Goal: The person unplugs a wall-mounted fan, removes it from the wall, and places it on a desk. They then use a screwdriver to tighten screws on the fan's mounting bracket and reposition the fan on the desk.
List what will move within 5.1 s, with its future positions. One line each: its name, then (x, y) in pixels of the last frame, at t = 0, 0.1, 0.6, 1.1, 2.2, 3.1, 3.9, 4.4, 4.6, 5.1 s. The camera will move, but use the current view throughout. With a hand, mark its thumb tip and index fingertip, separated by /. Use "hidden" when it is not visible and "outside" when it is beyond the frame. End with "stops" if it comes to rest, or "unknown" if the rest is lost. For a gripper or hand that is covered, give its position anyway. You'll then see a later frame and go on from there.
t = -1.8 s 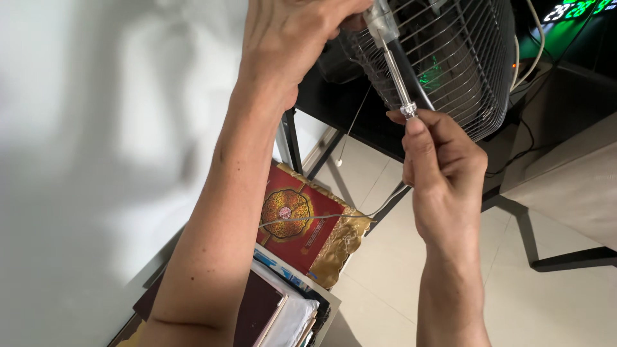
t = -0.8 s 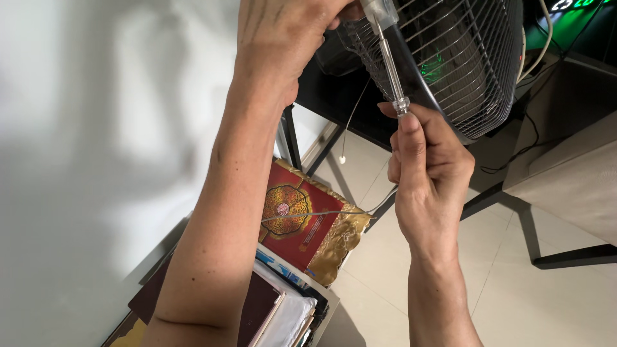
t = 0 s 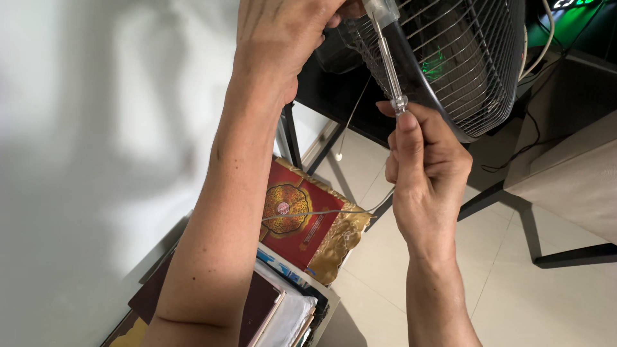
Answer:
clear-handled screwdriver: (398, 100) (399, 101) (399, 100) (400, 99) (399, 119) (373, 212) (368, 224) stops
left hand: outside/(341, 20) outside/(344, 18) (340, 27)/(344, 2) (334, 24)/outside (370, 27)/outside (352, 165)/(331, 83) (348, 180)/(334, 110) (348, 179)/(331, 111) (345, 176)/(329, 110) (348, 172)/(330, 108)
right hand: (408, 116)/(384, 112) (408, 116)/(385, 111) (407, 116)/(387, 109) (414, 109)/(384, 107) (392, 130)/(402, 106) (378, 226)/(372, 222) (375, 234)/(362, 235) (368, 233)/(383, 234) (374, 232)/(364, 230) (364, 230)/(372, 229)

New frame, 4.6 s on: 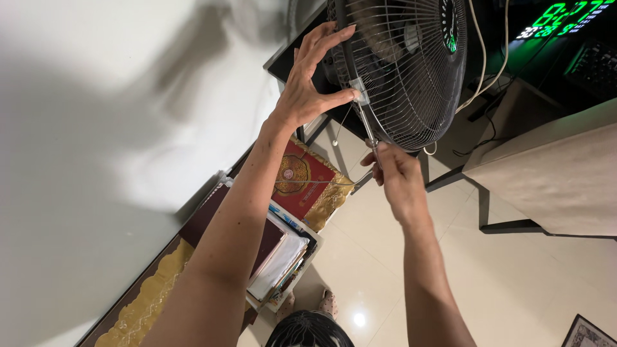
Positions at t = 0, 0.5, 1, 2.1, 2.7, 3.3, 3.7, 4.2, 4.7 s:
left hand: (357, 100)/(351, 35) (360, 96)/(350, 34) (360, 87)/(349, 94) (362, 90)/(355, 95) (362, 90)/(356, 95) (359, 94)/(350, 113) (361, 91)/(357, 104) (337, 82)/(352, 96) (339, 87)/(343, 91)

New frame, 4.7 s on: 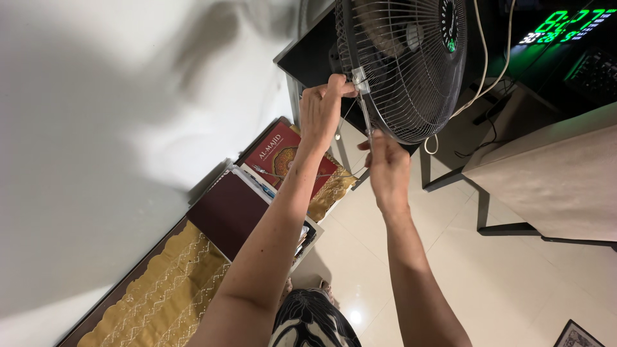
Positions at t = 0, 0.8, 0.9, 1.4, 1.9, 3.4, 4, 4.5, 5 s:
clear-handled screwdriver: (369, 131) (372, 128) (372, 129) (377, 128) (376, 130) (337, 166) (265, 210) (253, 223) (251, 215)
left hand: (340, 84)/(344, 88) (342, 87)/(341, 77) (341, 86)/(340, 80) (341, 84)/(342, 87) (343, 88)/(343, 81) (260, 159)/(273, 162) (191, 231)/(208, 223) (151, 250)/(185, 238) (145, 251)/(179, 239)
right hand: (371, 135)/(366, 140) (375, 134)/(376, 130) (376, 134)/(373, 133) (375, 135)/(385, 129) (370, 134)/(383, 134) (325, 185)/(333, 185) (234, 233)/(243, 230) (225, 237)/(230, 234) (222, 228)/(227, 221)

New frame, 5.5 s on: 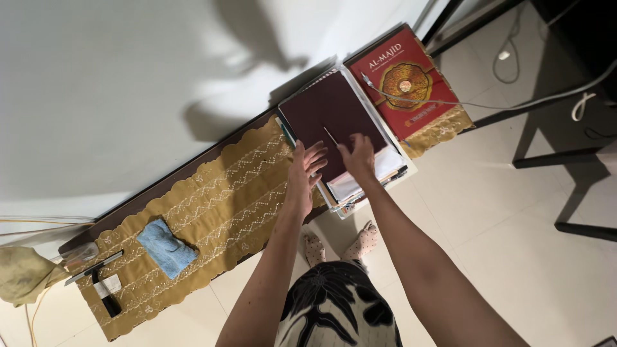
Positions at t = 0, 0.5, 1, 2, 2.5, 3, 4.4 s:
clear-handled screwdriver: (337, 146) (333, 121) stops
left hand: (297, 146)/(322, 146) (354, 137)/(377, 137) (586, 118)/(551, 102) outside outside outside outside
right hand: (340, 146)/(352, 138) (502, 150)/(453, 132) outside outside outside outside outside

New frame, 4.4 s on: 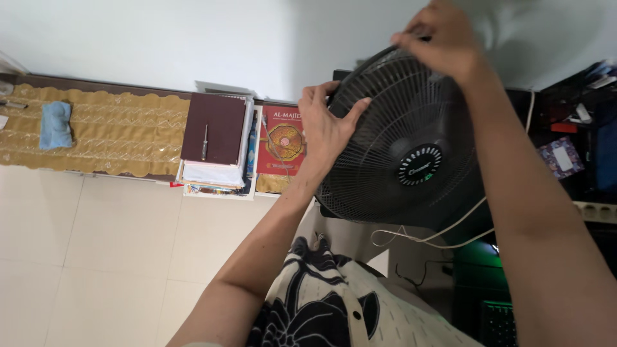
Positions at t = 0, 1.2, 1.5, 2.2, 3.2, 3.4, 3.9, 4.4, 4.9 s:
black electric fan with wire grille: (405, 141) (403, 133) (399, 132) (395, 129) (389, 146) (388, 153) (392, 158) (398, 156) (405, 153)
left hand: (368, 103)/(336, 84) (425, 91)/(385, 36) (428, 81)/(382, 37) (432, 78)/(389, 28) (316, 145)/(279, 129) (303, 160)/(291, 154) (312, 163)/(299, 159) (324, 160)/(307, 158) (334, 165)/(311, 160)
right hand: (397, 44)/(415, 39) (421, 21)/(442, 38) (454, 17)/(460, 38) (457, 23)/(462, 54) (433, 42)/(445, 56) (400, 50)/(413, 56) (325, 119)/(349, 95) (328, 136)/(341, 106) (317, 156)/(328, 130)

